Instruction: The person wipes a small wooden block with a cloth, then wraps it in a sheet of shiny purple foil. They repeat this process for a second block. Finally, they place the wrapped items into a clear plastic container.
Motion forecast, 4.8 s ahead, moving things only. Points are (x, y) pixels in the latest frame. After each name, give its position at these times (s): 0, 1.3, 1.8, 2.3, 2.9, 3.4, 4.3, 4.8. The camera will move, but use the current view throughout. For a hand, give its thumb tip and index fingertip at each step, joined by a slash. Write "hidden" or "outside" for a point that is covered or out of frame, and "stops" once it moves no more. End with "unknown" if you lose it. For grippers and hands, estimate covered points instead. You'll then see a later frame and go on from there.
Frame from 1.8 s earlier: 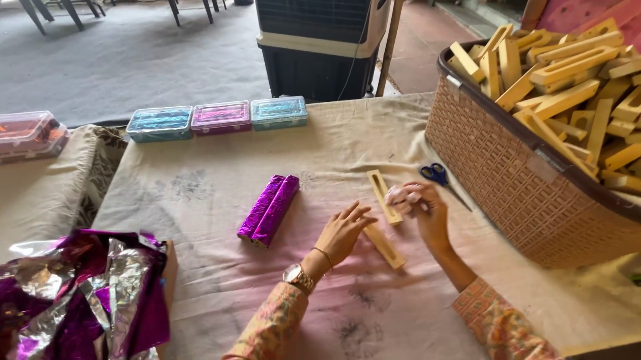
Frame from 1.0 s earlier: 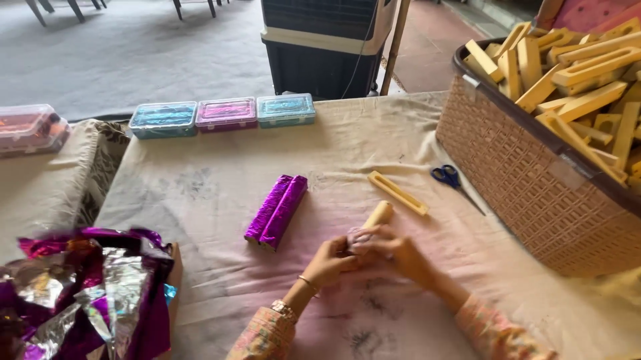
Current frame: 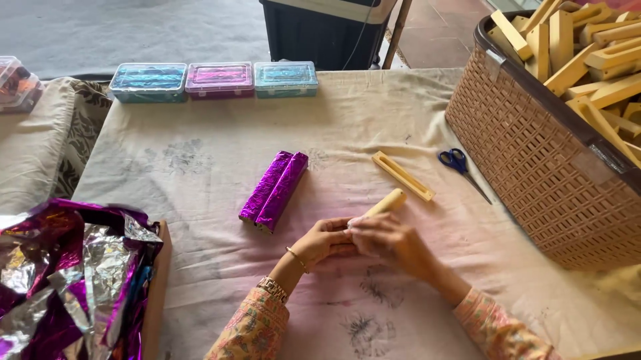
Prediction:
slotted wooden block: (381, 209) (372, 218) (371, 216) (369, 215) (366, 217) (368, 215) stops
pale pink cloth: (359, 226) (373, 210) (372, 214) (379, 206) (385, 194) (379, 204) (384, 198) (366, 219)
right hand: (368, 240)/(359, 224) (384, 225)/(370, 208) (376, 226)/(365, 213) (378, 220)/(372, 206) (387, 209)/(377, 197) (383, 217)/(371, 204) (383, 214)/(377, 204) (369, 228)/(363, 216)

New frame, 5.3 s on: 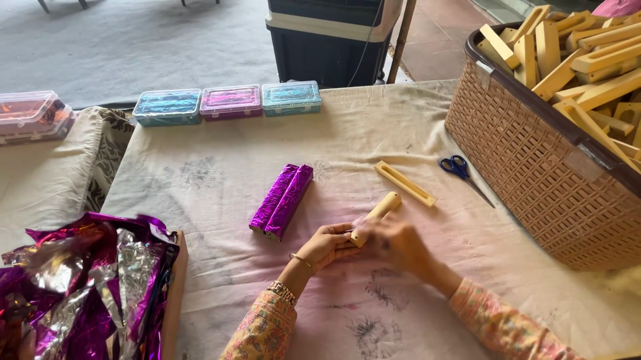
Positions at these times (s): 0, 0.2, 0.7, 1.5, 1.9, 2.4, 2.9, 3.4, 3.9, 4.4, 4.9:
slotted wooden block: (377, 217) (371, 220) (370, 218) (373, 210) (370, 216) (369, 215) (370, 214) (377, 210) (371, 215) (353, 171) (365, 190)
slotted wooden block: (406, 184) (406, 184) (406, 184) (406, 184) (406, 184) (406, 184) (406, 184) (406, 184) (404, 187) (393, 221) (390, 223)
pale pink cloth: (365, 226) (381, 207) (381, 202) (403, 197) (388, 204) (393, 197) (390, 198) (367, 218) (425, 183) (416, 217) (411, 208)
left hand: (350, 233)/(358, 226) (349, 232)/(358, 225) (348, 231)/(357, 224) (346, 226)/(349, 204) (357, 238)/(343, 208) (359, 237)/(339, 203) (360, 237)/(337, 201) (359, 238)/(340, 202) (357, 235)/(337, 206) (337, 193)/(309, 169) (363, 231)/(352, 211)
right hand: (377, 232)/(365, 223) (383, 219)/(374, 211) (385, 214)/(373, 208) (394, 201)/(390, 189) (387, 217)/(381, 210) (388, 210)/(379, 199) (388, 213)/(379, 205) (364, 231)/(365, 221) (423, 190)/(418, 183) (417, 224)/(403, 214) (409, 217)/(400, 208)

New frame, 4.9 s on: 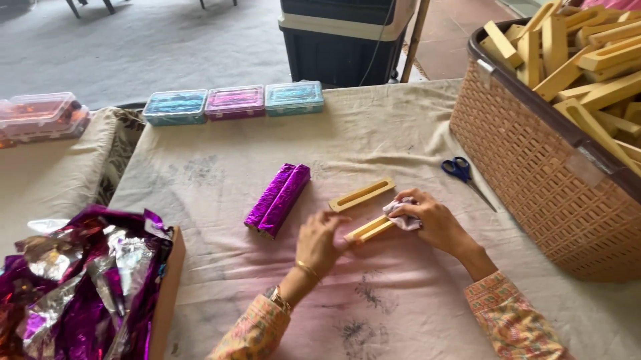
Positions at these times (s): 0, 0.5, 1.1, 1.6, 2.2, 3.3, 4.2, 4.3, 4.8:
slotted wooden block: (373, 229) (365, 214) (356, 215) (355, 221) (366, 212) (366, 219) (372, 203) (368, 210) (376, 212)
pale pink cloth: (403, 214) (367, 232) (393, 213) (378, 215) (364, 232) (399, 210) (368, 228) (387, 209) (398, 193)
right hand: (401, 223)/(391, 213) (369, 237)/(363, 226) (384, 215)/(381, 208) (373, 222)/(363, 211) (366, 238)/(356, 227) (401, 213)/(387, 195) (360, 230)/(357, 215) (378, 220)/(377, 202) (391, 209)/(387, 200)

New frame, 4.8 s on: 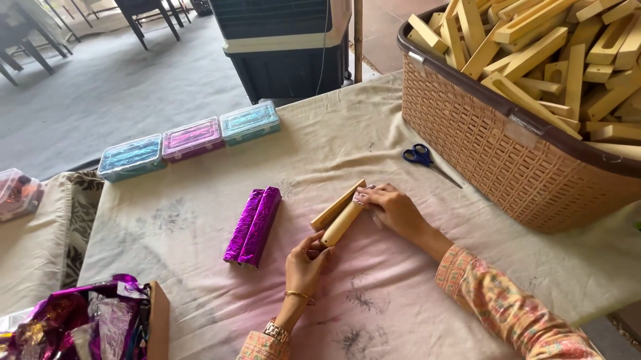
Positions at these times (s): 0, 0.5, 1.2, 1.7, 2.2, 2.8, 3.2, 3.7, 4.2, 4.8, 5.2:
slotted wooden block: (343, 221) (339, 204) (332, 206) (329, 213) (333, 215) (328, 209) (311, 223) (315, 228) stops
pale pink cloth: (364, 195) (391, 187) (428, 176) stops
left hand: (329, 249)/(322, 230) (317, 237)/(308, 215) (311, 228)/(308, 213) (308, 231)/(287, 210) (309, 234)/(292, 213) outside/(432, 333) unknown
right hand: (360, 213)/(354, 205) (399, 180)/(395, 167) (354, 205)/(339, 189) (354, 212)/(343, 197) (360, 213)/(344, 199) (347, 222)/(327, 188) (305, 220)/(288, 190) outside/(56, 349) outside outside (105, 358)/(77, 311)

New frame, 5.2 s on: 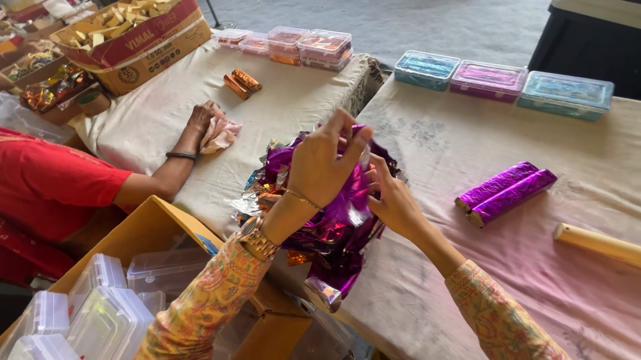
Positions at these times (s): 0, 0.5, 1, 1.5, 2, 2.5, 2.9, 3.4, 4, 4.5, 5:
purple and silver foil sheet: (349, 185) (539, 201) (639, 234) outside outside outside outside outside outside (611, 296) (579, 282)
left hand: (372, 133)/(354, 134) (613, 142)/(608, 157) (621, 190)/(597, 170) (621, 229)/(599, 158) (636, 303)/outside (639, 248)/(613, 223) (601, 241)/(610, 220) (636, 308)/outside (614, 202)/(610, 195) (590, 218)/(570, 180) (588, 210)/(573, 166)
right hand: (358, 196)/(367, 155) (574, 213)/(591, 173) outside outside outside outside outside outside outside (635, 191)/(637, 188) (607, 209)/(620, 207)

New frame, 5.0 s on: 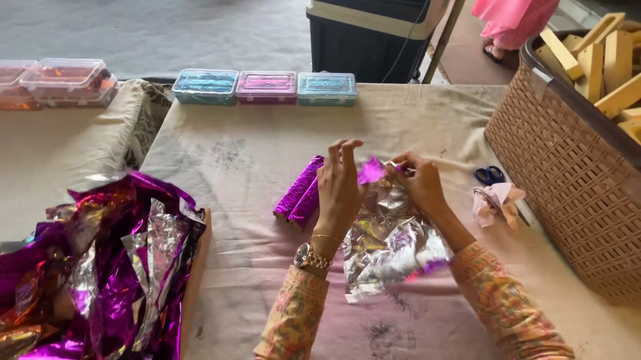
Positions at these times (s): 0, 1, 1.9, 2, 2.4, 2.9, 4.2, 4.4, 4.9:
slotted wooden block: hidden (422, 208) (383, 266) (383, 262) (407, 258) hidden hidden hidden hidden
purple and silver foil sheet: (389, 232) (378, 249) (376, 232) (388, 228) (404, 234) (410, 251) (380, 211) stops
left hand: (373, 175)/(352, 144) (371, 192)/(369, 187) (381, 197)/(377, 170) (397, 214)/(385, 188) (382, 268)/(386, 264) (371, 264)/(373, 249) (383, 259)/(382, 242) (380, 268)/(385, 247) (378, 263)/(380, 242)
right hand: (387, 167)/(394, 162) (435, 220)/(439, 207) (400, 276)/(395, 246) (403, 272)/(403, 246) (404, 272)/(395, 251) (410, 274)/(397, 245) (405, 255)/(401, 246) (404, 256)/(400, 249) (421, 250)/(419, 244)

